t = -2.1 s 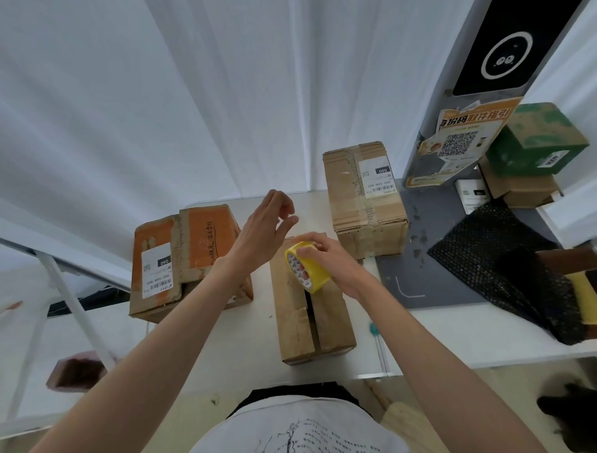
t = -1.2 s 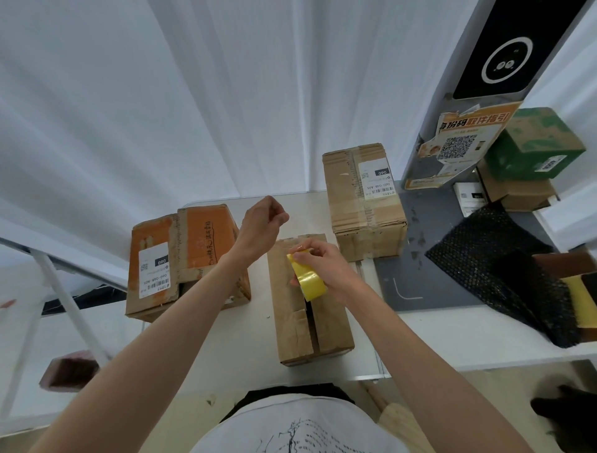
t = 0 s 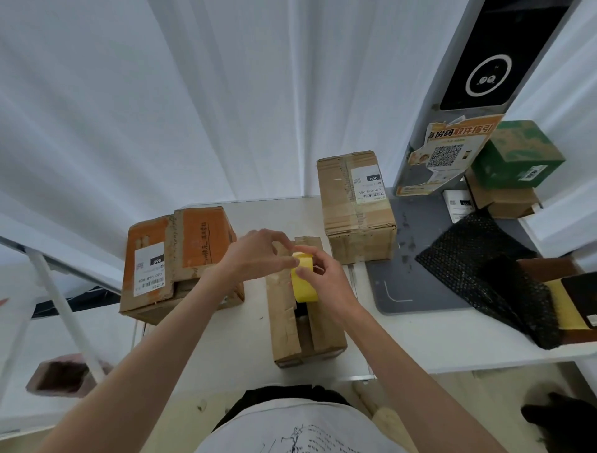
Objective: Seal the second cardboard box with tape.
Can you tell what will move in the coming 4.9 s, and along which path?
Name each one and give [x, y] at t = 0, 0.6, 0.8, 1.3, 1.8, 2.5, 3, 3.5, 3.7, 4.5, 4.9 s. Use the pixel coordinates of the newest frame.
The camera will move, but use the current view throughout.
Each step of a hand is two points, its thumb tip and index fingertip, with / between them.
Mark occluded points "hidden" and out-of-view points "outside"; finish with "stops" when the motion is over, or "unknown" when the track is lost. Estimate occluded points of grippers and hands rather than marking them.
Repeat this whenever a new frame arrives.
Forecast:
yellow tape roll: [303, 277] [311, 276] [311, 275] [340, 261] [358, 258] [399, 328] [407, 334] stops
short strip of clear tape: hidden hidden hidden [309, 260] [318, 256] [328, 258] [320, 261] [303, 279] [292, 288] [279, 307] [278, 316]
left hand: [301, 255]/[296, 246] [309, 251]/[308, 250] [306, 246]/[304, 246] [327, 245]/[318, 253] [341, 247]/[328, 235] [342, 251]/[345, 228] [332, 248]/[341, 224] [300, 267]/[301, 236] [292, 277]/[285, 244] [268, 304]/[265, 305] [268, 310]/[264, 312]
right hand: [295, 265]/[295, 245] [303, 270]/[314, 235] [306, 281]/[329, 237] [330, 270]/[345, 265] [346, 269]/[363, 263] [411, 349]/[407, 335] [411, 312]/[411, 309] [310, 278]/[305, 281] [301, 286]/[301, 281] [290, 296]/[290, 291] [288, 307]/[290, 302]

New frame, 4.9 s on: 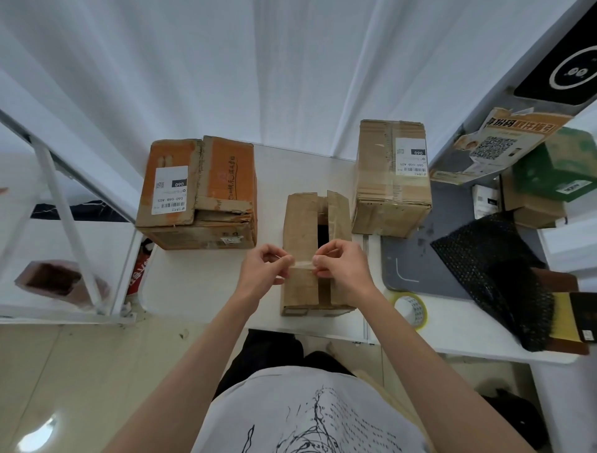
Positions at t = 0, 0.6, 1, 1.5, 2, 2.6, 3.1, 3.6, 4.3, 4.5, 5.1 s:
short strip of clear tape: [302, 264] [305, 267] [308, 268] [309, 268] [309, 265] [308, 262] [309, 262] [309, 261] [310, 260] [307, 260] [320, 256]
left hand: [293, 257]/[287, 258] [295, 259]/[288, 261] [297, 261]/[291, 263] [300, 263]/[293, 264] [299, 262]/[283, 265] [295, 263]/[289, 266] [298, 263]/[291, 264] [311, 262]/[291, 256] [302, 258]/[292, 263] [300, 258]/[290, 262] [310, 252]/[307, 235]
right hand: [314, 258]/[317, 254] [318, 257]/[319, 254] [322, 257]/[320, 254] [323, 255]/[322, 251] [322, 252]/[326, 239] [313, 258]/[320, 249] [316, 260]/[321, 252] [313, 255]/[314, 252] [316, 257]/[313, 257] [312, 256]/[315, 255] [320, 237]/[330, 241]

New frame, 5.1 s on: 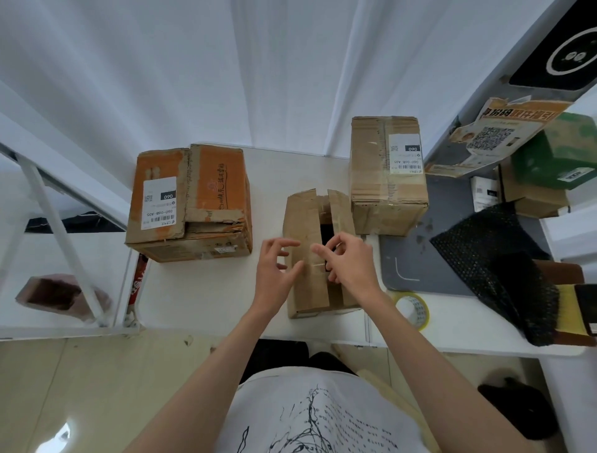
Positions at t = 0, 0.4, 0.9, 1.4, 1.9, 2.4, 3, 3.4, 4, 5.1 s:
yellow tape roll: [409, 311] [409, 311] [410, 310] [433, 287] [334, 223] [313, 234] [326, 230] [329, 231] [325, 241] [308, 255]
plain brown cardboard box: [321, 254] [321, 254] [325, 258] [318, 268] [321, 280] stops
left hand: [304, 261]/[300, 244] [311, 266]/[336, 240] [299, 277]/[353, 251] [328, 302]/[348, 250] [305, 249]/[308, 232] [311, 221]/[305, 210] [305, 223]/[300, 210] [315, 226]/[306, 222] [295, 215]/[290, 205] [256, 231]/[251, 226]
right hand: [314, 245]/[325, 248] [392, 253]/[389, 261] [396, 330]/[396, 320] [421, 297]/[425, 297] [334, 244]/[333, 245] [329, 260]/[321, 252] [325, 245]/[339, 233] [321, 248]/[338, 236] [327, 250]/[338, 245] [307, 265]/[321, 257]

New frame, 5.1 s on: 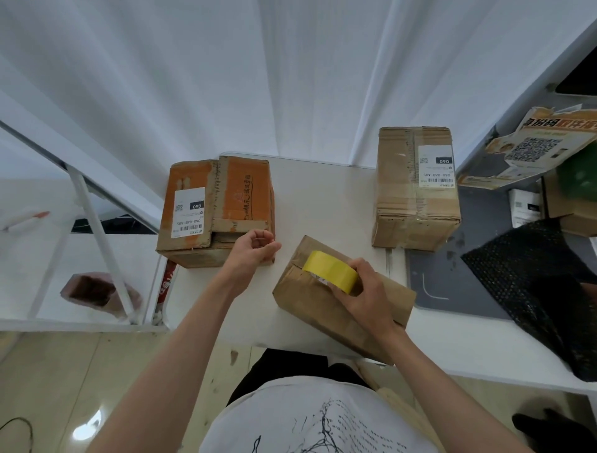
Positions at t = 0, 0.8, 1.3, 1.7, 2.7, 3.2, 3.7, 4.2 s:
yellow tape roll: [330, 272] [325, 273] [327, 273] [328, 272] [390, 299] [384, 301] [389, 301] [395, 300]
left hand: [278, 245]/[274, 240] [286, 256]/[278, 252] [290, 262]/[285, 257] [288, 252]/[293, 238] [323, 307]/[320, 240] [329, 305]/[339, 265] [337, 321]/[340, 265] [328, 319]/[343, 273]
right hand: [329, 282]/[344, 273] [325, 284]/[340, 276] [324, 283]/[339, 275] [331, 287]/[340, 264] [373, 302]/[381, 277] [359, 292]/[360, 278] [368, 299]/[378, 254] [382, 308]/[401, 295]

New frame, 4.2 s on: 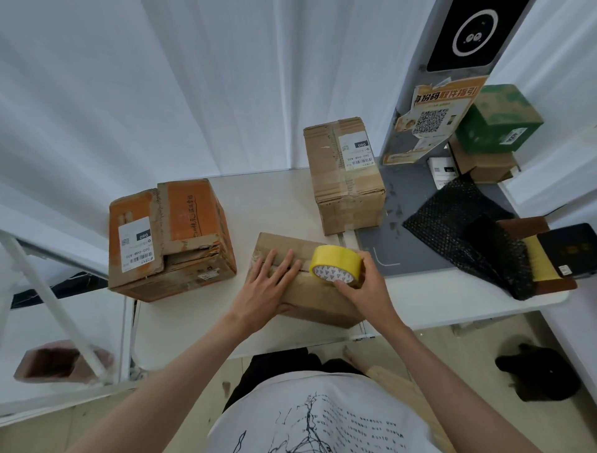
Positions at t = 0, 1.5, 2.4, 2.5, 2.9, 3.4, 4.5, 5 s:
yellow tape roll: [336, 265] [362, 260] [369, 265] [371, 264] [378, 263] [375, 264] [369, 241] [369, 243]
plain brown cardboard box: [306, 280] [295, 273] [297, 270] [296, 268] [303, 265] [300, 289] stops
small teal box cutter: hidden [363, 291] [363, 291] [363, 291] [365, 290] [370, 287] [360, 249] [360, 253]
left hand: [293, 307]/[295, 260] [285, 305]/[283, 261] [283, 306]/[285, 261] [285, 308]/[283, 262] [357, 275]/[352, 239] [358, 255]/[358, 250] [358, 238]/[359, 243] [359, 240]/[360, 244]
right hand: [333, 279]/[347, 264] [374, 260]/[360, 243] [379, 273]/[371, 259] [379, 277]/[372, 248] [369, 287]/[379, 288] [372, 291]/[376, 284] [352, 250]/[358, 248] [352, 256]/[353, 249]

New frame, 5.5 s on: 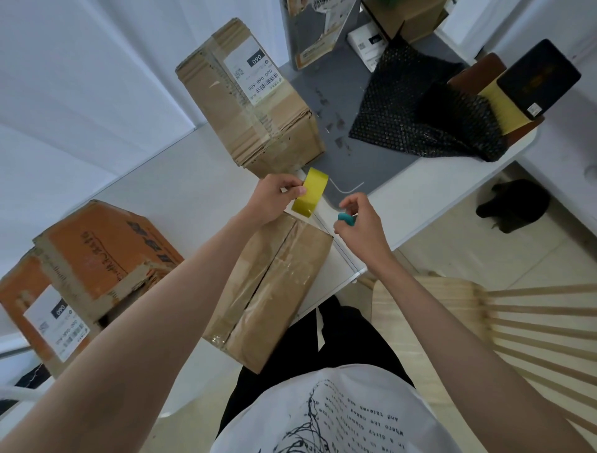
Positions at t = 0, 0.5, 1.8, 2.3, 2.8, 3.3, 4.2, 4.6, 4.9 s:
yellow tape roll: [310, 191] [298, 178] [315, 186] [309, 182] [296, 190] [298, 183] [330, 182] [342, 193] [349, 206]
small teal box cutter: [346, 219] [317, 212] [345, 202] [337, 201] [326, 206] [332, 193] [362, 192] [369, 204] [367, 216]
left hand: [303, 186]/[302, 190] [290, 176]/[292, 180] [295, 182]/[289, 179] [283, 185]/[279, 176] [258, 189]/[271, 180] [271, 186]/[270, 175] [284, 236]/[289, 237] [289, 227]/[295, 220] [294, 223]/[299, 214]
right hand: [337, 224]/[341, 210] [288, 216]/[300, 222] [317, 204]/[329, 195] [309, 205]/[322, 195] [298, 208]/[309, 200] [297, 188]/[310, 192] [329, 185]/[337, 187] [341, 196]/[348, 201] [349, 214]/[351, 216]

